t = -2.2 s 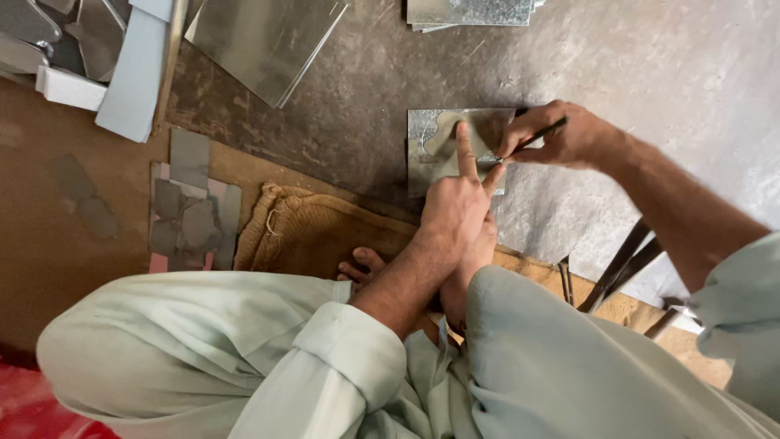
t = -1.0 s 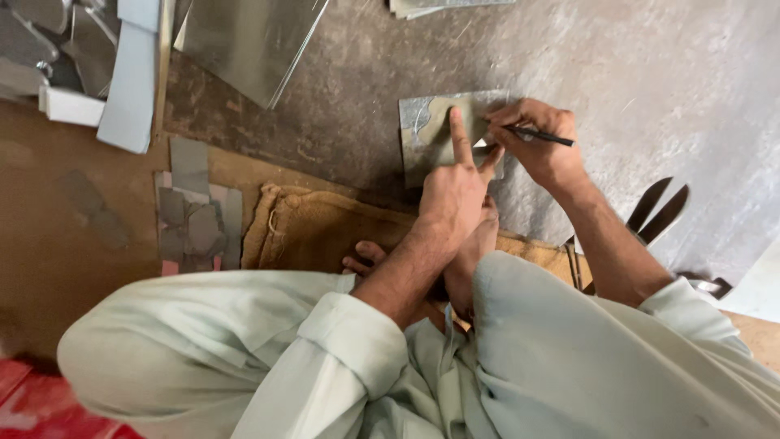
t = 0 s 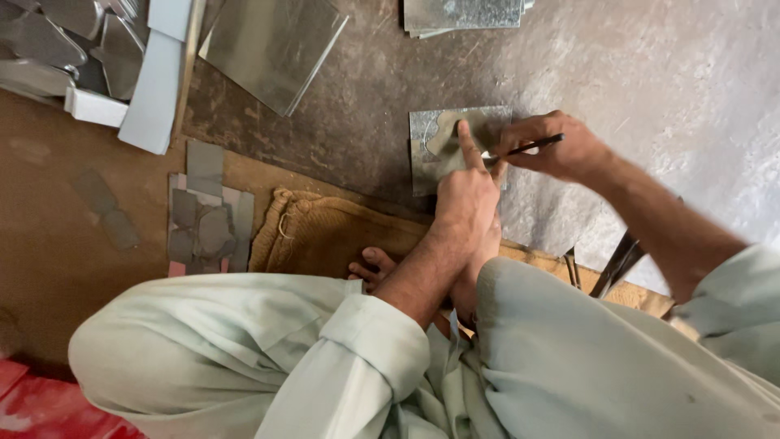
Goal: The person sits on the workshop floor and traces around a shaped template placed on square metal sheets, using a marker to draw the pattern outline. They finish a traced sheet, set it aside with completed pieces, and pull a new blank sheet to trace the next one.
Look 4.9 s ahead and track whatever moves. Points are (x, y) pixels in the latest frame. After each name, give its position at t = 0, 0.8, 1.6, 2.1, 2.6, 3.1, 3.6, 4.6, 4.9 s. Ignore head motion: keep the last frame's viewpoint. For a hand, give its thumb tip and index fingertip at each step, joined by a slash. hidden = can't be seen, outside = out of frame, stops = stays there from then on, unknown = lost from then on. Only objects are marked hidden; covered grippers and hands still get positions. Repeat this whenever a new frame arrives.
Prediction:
thin black scribing marker: (530, 146) (558, 168) (528, 188) stops
square metal sheet: (461, 151) (461, 147) (338, 94) (375, 101) (374, 98) (360, 104) (383, 101) (438, 60) (346, 3)
square metal sheet: (462, 10) (462, 10) outside (406, 46) (406, 42) (380, 59) (417, 63) hidden hidden
square metal sheet: hidden hidden hidden outside outside (398, 50) (450, 45) hidden hidden
left hand: (483, 202)/(503, 157) (464, 154)/(449, 112) (279, 81)/(287, 82) (351, 83)/(344, 70) (346, 80)/(341, 70) (333, 84)/(324, 72) (354, 83)/(343, 69) (384, 82)/(369, 47) (309, 67)/(291, 46)
right hand: (501, 163)/(497, 157) (552, 194)/(557, 178) outside outside outside outside (522, 44)/(516, 38) (477, 55)/(491, 46) (435, 3)/outside

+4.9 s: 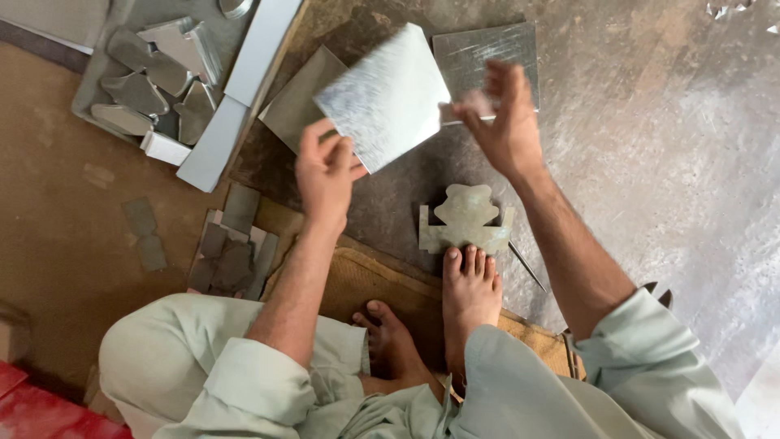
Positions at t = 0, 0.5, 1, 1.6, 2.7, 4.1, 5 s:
thin black scribing marker: (525, 266) (525, 266) (525, 266) hidden hidden (540, 262) (528, 282)
shaped metal template: (466, 222) (466, 222) (466, 222) (470, 189) (462, 218) (467, 225) (467, 225)
square metal sheet: (384, 98) (336, 109) stops
square metal sheet: hidden (491, 70) (472, 176) (475, 185) (463, 215) (466, 225) (466, 225)
left hand: (346, 142)/(334, 124) (345, 133)/(325, 115) (427, 200)/(415, 164) (428, 187)/(421, 176) (426, 255)/(433, 216) (441, 223)/(428, 194) (466, 239)/(460, 188)
right hand: (455, 107)/(500, 61) (496, 73)/(555, 33) (513, 187)/(514, 179) (505, 205)/(518, 192) (493, 258)/(493, 221) (535, 274)/(546, 269) (519, 287)/(514, 273)

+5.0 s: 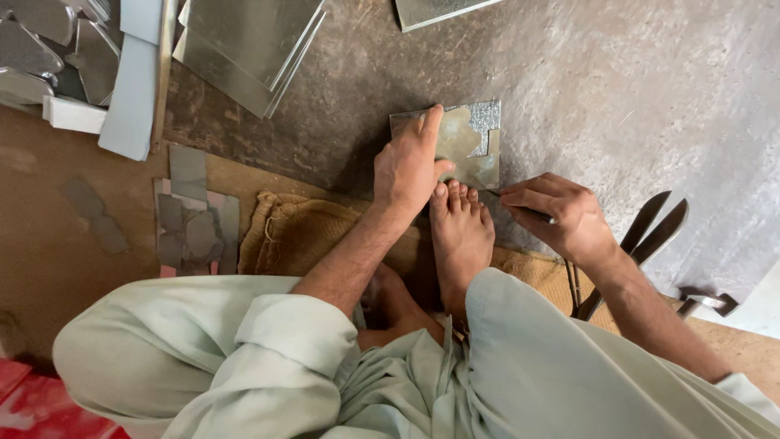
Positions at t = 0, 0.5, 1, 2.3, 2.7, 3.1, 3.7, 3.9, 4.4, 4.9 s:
thin black scribing marker: (522, 207) (515, 215) (530, 223) (519, 217) (530, 207) (521, 216) (453, 234) (437, 226) (431, 230) (428, 232)
left hand: (450, 167)/(436, 107) (449, 168)/(433, 109) (483, 173)/(461, 116) (486, 173)/(469, 112) (490, 176)/(471, 114) (491, 176)/(471, 113) (421, 171)/(407, 105) (409, 178)/(395, 106) (414, 179)/(399, 108) (412, 173)/(400, 106)
right hand: (512, 215)/(505, 199) (503, 220)/(500, 204) (503, 206)/(508, 197) (494, 203)/(502, 195) (500, 198)/(507, 192) (499, 199)/(506, 196) (419, 213)/(426, 207) (420, 215)/(420, 207) (417, 218)/(415, 211) (410, 217)/(410, 210)

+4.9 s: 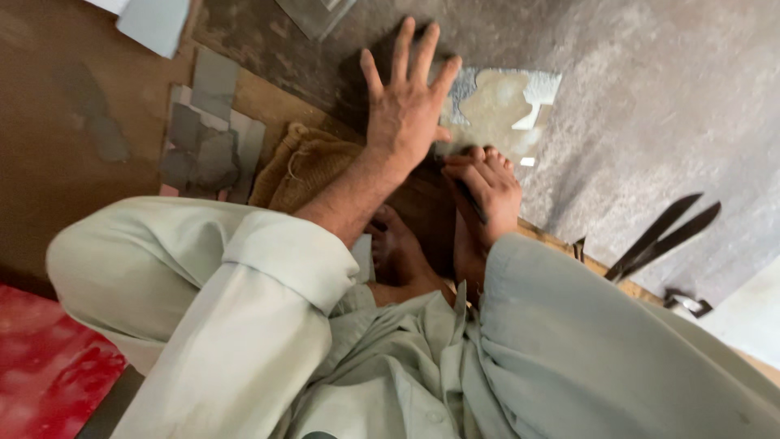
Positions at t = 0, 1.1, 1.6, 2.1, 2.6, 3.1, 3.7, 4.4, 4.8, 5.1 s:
thin black scribing marker: (464, 195) (496, 87) (505, 92) (497, 87) (491, 129) (476, 96) (448, 68) (483, 58) (481, 53) (467, 40)
left hand: (448, 136)/(454, 62) (445, 117)/(425, 62) (448, 118)/(426, 74) (446, 117)/(427, 79) (446, 112)/(428, 83) (449, 126)/(442, 123) (494, 164)/(482, 127) (491, 175)/(508, 105) (491, 183)/(497, 119) (479, 170)/(499, 123)
right hand: (447, 178)/(449, 171) (463, 101)/(463, 90) (464, 101)/(468, 91) (463, 101)/(463, 93) (461, 122)/(464, 114) (477, 121)/(461, 107) (458, 104)/(459, 93) (471, 98)/(470, 94) (478, 91)/(478, 87) (470, 87)/(469, 82)

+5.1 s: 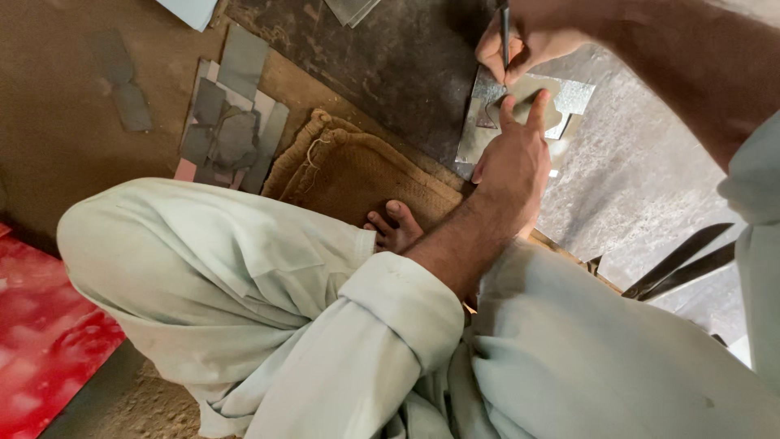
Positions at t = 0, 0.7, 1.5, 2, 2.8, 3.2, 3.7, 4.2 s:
thin black scribing marker: (505, 43) (585, 54) (583, 142) (611, 142) (594, 121) (636, 139) (609, 139) (581, 144)
left hand: (501, 178)/(528, 132) (527, 186)/(513, 135) (521, 181)/(555, 149) (519, 172)/(561, 149) (525, 198)/(559, 139) (522, 191)/(555, 147) (523, 202)/(553, 149) (527, 200)/(554, 144)
right hand: (502, 92)/(501, 87) (540, 80)/(535, 74) (558, 114)/(568, 112) (571, 126)/(581, 122) (566, 135)/(562, 125) (585, 138)/(589, 125) (567, 130)/(575, 125) (555, 150)/(558, 136)

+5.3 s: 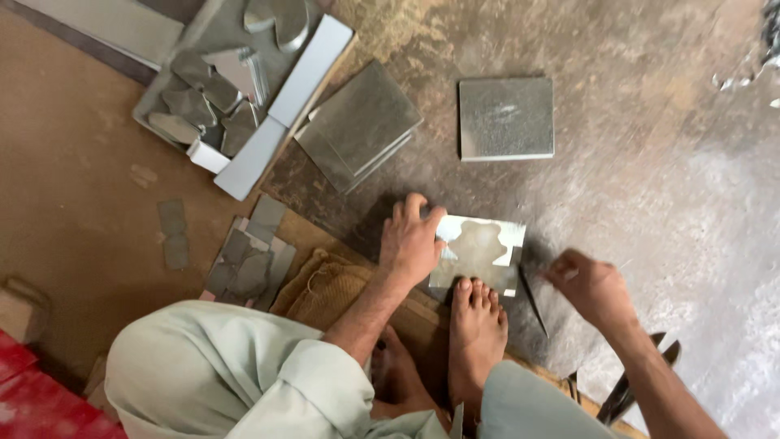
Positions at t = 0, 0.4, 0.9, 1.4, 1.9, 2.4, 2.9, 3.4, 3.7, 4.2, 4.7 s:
square metal sheet: (475, 255) (462, 215) (410, 204) (401, 212) (414, 212) (411, 210) (407, 196) (404, 188) (409, 188) (404, 175) (432, 205)
square metal sheet: (506, 118) (506, 118) (489, 165) (415, 198) hidden hidden hidden hidden hidden hidden hidden
square metal sheet: hidden hidden (507, 112) (507, 112) (538, 113) (428, 199) hidden hidden hidden hidden hidden
square metal sheet: hidden hidden hidden hidden hidden (507, 113) (507, 113) (520, 110) (520, 111) (535, 124) (457, 200)
left hand: (449, 249)/(446, 220) (399, 213)/(392, 198) (350, 176)/(354, 173) (357, 193)/(357, 191) (380, 194)/(377, 191) (385, 188)/(384, 190) (373, 178)/(357, 174) (369, 177)/(349, 176) (370, 175)/(352, 173) (364, 169)/(350, 175) (372, 179)/(363, 191)
right hand: (546, 271)/(559, 265) (502, 140)/(573, 121) (533, 170)/(534, 161) (465, 171)/(484, 166) (559, 123)/(587, 120) (490, 162)/(515, 152) (522, 127)/(593, 92) (520, 124)/(590, 82) (473, 137)/(556, 85) (564, 130)/(579, 131) (506, 204)/(507, 201)

